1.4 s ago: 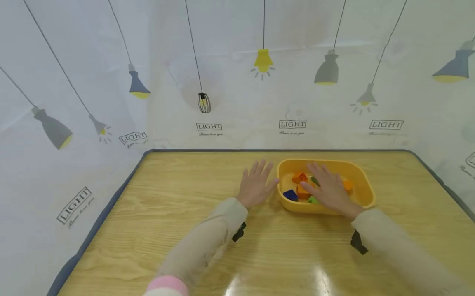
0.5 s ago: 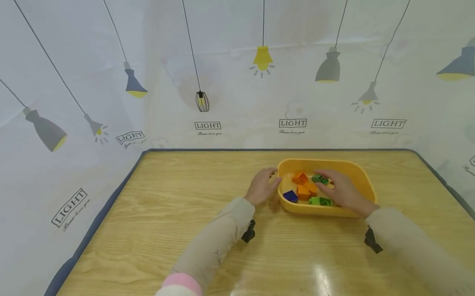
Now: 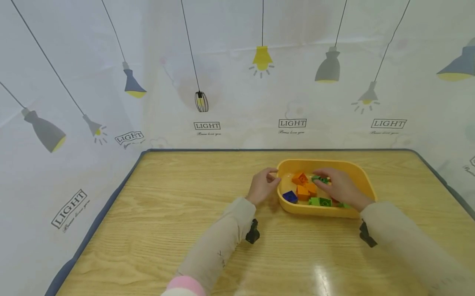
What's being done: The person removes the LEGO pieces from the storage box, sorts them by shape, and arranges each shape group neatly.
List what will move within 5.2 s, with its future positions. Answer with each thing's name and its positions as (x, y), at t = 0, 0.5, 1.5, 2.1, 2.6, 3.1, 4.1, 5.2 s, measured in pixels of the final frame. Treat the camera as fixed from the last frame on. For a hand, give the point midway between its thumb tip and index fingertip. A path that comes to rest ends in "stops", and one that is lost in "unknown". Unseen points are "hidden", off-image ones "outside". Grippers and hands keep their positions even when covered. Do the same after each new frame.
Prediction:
orange sloped LEGO brick: (311, 188) (311, 188) (309, 187) (310, 187) (312, 184) (311, 187) (287, 229) (284, 228)
right hand: (310, 176) (307, 179) (305, 184) (304, 186) (307, 181) (307, 182) (285, 220) (283, 218)

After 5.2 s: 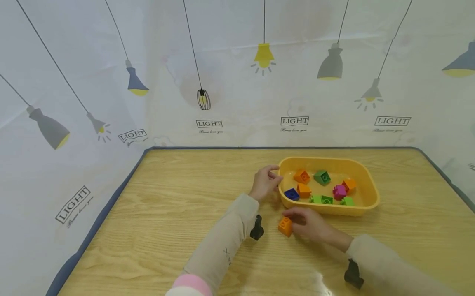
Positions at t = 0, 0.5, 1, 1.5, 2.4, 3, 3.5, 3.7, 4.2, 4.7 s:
right hand: (285, 216) (283, 219) (280, 215) (278, 213) (290, 207) (299, 188) (300, 182) (301, 183) (299, 184) (298, 186)

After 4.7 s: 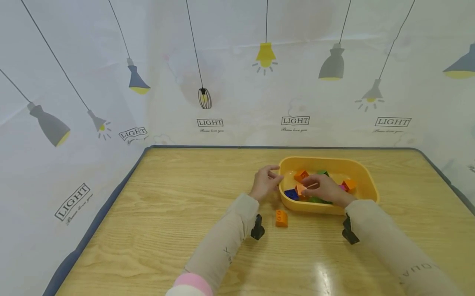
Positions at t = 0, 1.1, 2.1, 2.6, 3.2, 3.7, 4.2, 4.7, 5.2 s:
orange sloped LEGO brick: (301, 190) (302, 191) (306, 184) (307, 199) (305, 223) (305, 228) stops
right hand: (299, 186) (297, 187) (302, 182) (303, 195) (301, 219) (300, 224) (298, 222) (301, 222) (304, 223)

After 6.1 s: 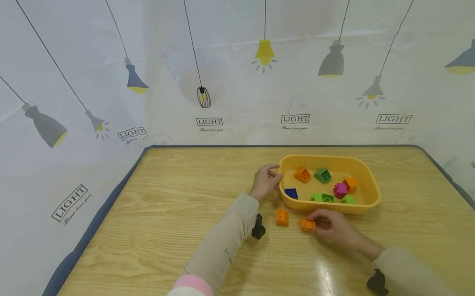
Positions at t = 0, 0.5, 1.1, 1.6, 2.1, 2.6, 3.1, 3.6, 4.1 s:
right hand: (306, 222) (305, 223) (303, 221) (303, 218) (302, 216) (302, 216) (308, 218) (326, 190) (339, 171)

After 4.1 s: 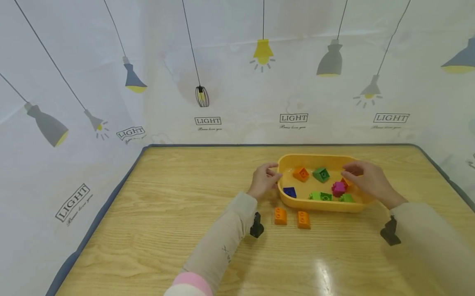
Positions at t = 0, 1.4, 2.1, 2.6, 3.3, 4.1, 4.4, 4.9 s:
orange sloped LEGO brick: (346, 183) (344, 180) (340, 179) (338, 180) (340, 178) (328, 212) (326, 222) (325, 225)
right hand: (337, 170) (338, 174) (334, 176) (332, 177) (334, 174) (323, 208) (320, 217) (319, 221)

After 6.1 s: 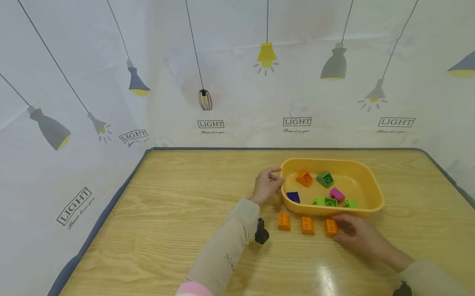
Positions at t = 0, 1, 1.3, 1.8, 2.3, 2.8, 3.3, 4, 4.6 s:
right hand: (328, 224) (329, 225) (331, 223) (332, 206) (324, 176) (321, 170) (318, 175) (320, 181) (321, 179)

